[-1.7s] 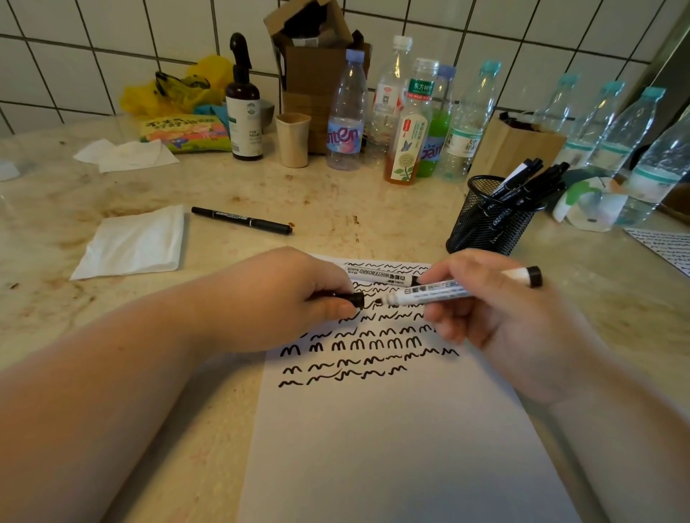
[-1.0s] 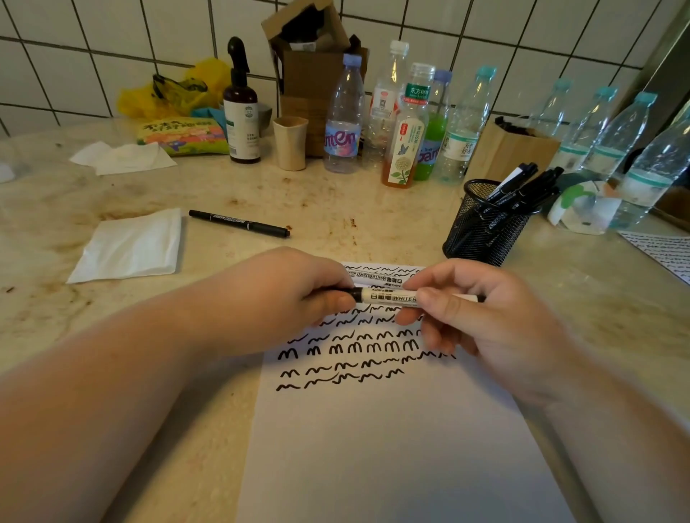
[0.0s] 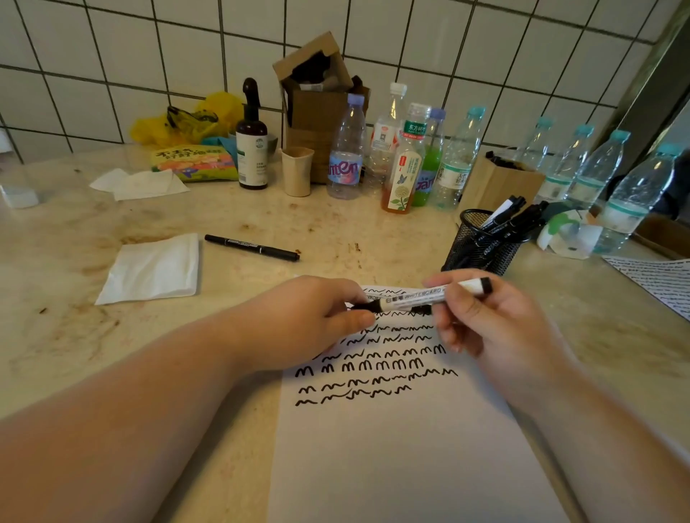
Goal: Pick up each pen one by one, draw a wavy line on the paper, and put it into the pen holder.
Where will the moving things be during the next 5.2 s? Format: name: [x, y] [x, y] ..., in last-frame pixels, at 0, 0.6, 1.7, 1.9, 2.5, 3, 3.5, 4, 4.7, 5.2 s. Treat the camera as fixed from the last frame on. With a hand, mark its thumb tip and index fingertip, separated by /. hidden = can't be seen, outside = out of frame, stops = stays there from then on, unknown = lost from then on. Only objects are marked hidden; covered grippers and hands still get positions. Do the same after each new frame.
white marker with black cap: [423, 297] [517, 206] [486, 225] stops
white marker with black cap: [408, 310] [408, 310] [401, 284] [429, 306] [427, 303] [433, 321] [458, 297] [477, 346] [482, 347] [489, 326]
left hand: [376, 312]/[375, 319] [378, 317]/[376, 318] [370, 317]/[370, 324] [381, 327]/[372, 331] [378, 311]/[376, 318] [380, 336]/[349, 360] [363, 305]/[360, 329] [363, 321]/[350, 337] [363, 325]/[355, 333] [370, 340]/[375, 336]
right hand: [451, 285]/[427, 286] [515, 196]/[516, 193] [401, 296]/[412, 298] [413, 321]/[423, 321] [428, 291]/[409, 303] [433, 322]/[420, 331] [418, 294]/[424, 309] [455, 343]/[451, 363] [458, 349]/[456, 364] [461, 314]/[468, 332]

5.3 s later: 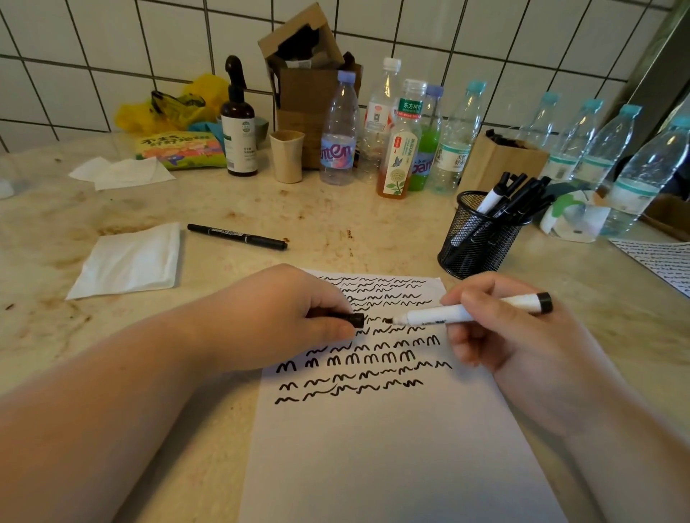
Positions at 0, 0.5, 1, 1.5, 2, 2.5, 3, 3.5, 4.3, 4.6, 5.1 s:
white marker with black cap: [469, 313] [423, 322] [417, 339] [417, 322] [533, 198] [502, 160] [486, 191] [473, 197] stops
slim black pen: [237, 236] [237, 236] [237, 236] [237, 236] [237, 236] [237, 236] [237, 236] [237, 236] [312, 236] [422, 252] [402, 299]
left hand: [359, 329]/[364, 325] [364, 324]/[368, 329] [362, 335]/[347, 352] [366, 312]/[361, 333] [357, 304]/[355, 309] [357, 305]/[352, 314] [356, 302]/[353, 310] [336, 304]/[351, 316] [325, 310]/[348, 324] [329, 311]/[348, 326] [371, 318]/[358, 325]
right hand: [450, 303]/[443, 314] [440, 320]/[420, 312] [416, 340]/[415, 337] [425, 323]/[415, 317] [547, 196]/[535, 184] [509, 142]/[510, 135] [491, 154]/[495, 154] [316, 236]/[303, 241] [327, 255]/[327, 239] [396, 260]/[388, 280] [405, 272]/[373, 296]

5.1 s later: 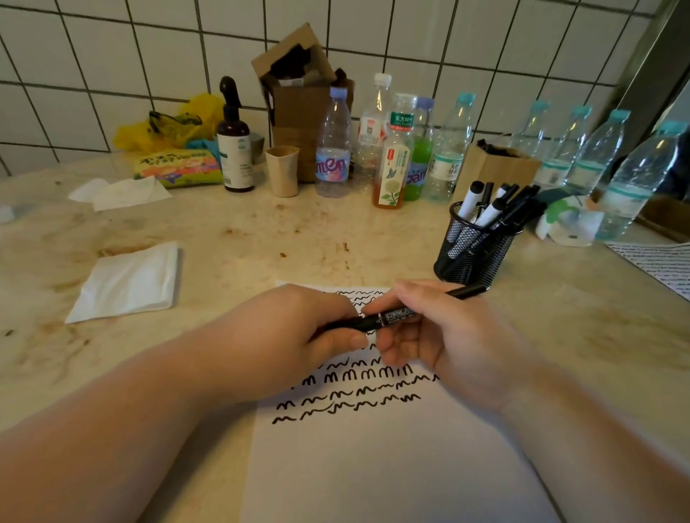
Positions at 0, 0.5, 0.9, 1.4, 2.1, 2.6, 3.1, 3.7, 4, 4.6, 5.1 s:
slim black pen: [397, 314] [444, 291] [504, 329] [497, 349] [516, 339] [471, 332] [419, 338] [401, 335] [395, 316] [532, 175] hidden
left hand: [366, 334]/[354, 341] [348, 313]/[329, 339] [343, 329]/[314, 345] [346, 332]/[318, 345] [350, 339]/[334, 349] [359, 340]/[362, 334] [361, 338]/[365, 340] [357, 324]/[367, 330] [354, 318]/[357, 336] [351, 315]/[358, 302] [349, 314]/[356, 305]
right hand: [398, 288]/[367, 312] [418, 278]/[399, 298] [467, 312]/[460, 339] [450, 348]/[462, 368] [473, 331]/[479, 354] [482, 318]/[436, 316] [431, 348]/[423, 335] [421, 341]/[418, 336] [433, 322]/[401, 309] [549, 155]/[538, 157] [465, 189]/[496, 193]

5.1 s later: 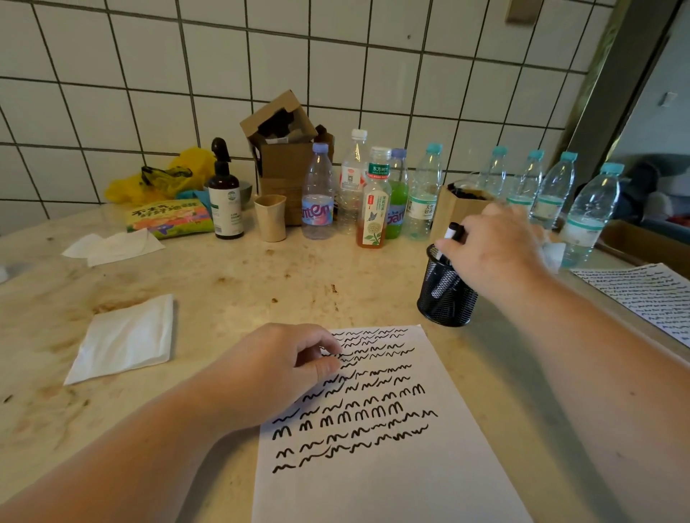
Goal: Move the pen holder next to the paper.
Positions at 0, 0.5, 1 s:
white marker with black cap: [443, 285] [443, 285] [438, 255]
white marker with black cap: [446, 239] [446, 239] [419, 237]
black mesh pen holder: [451, 289] [451, 289] [424, 284]
right hand: [437, 235]/[465, 236] [451, 274]/[508, 245] [397, 285]/[422, 260]

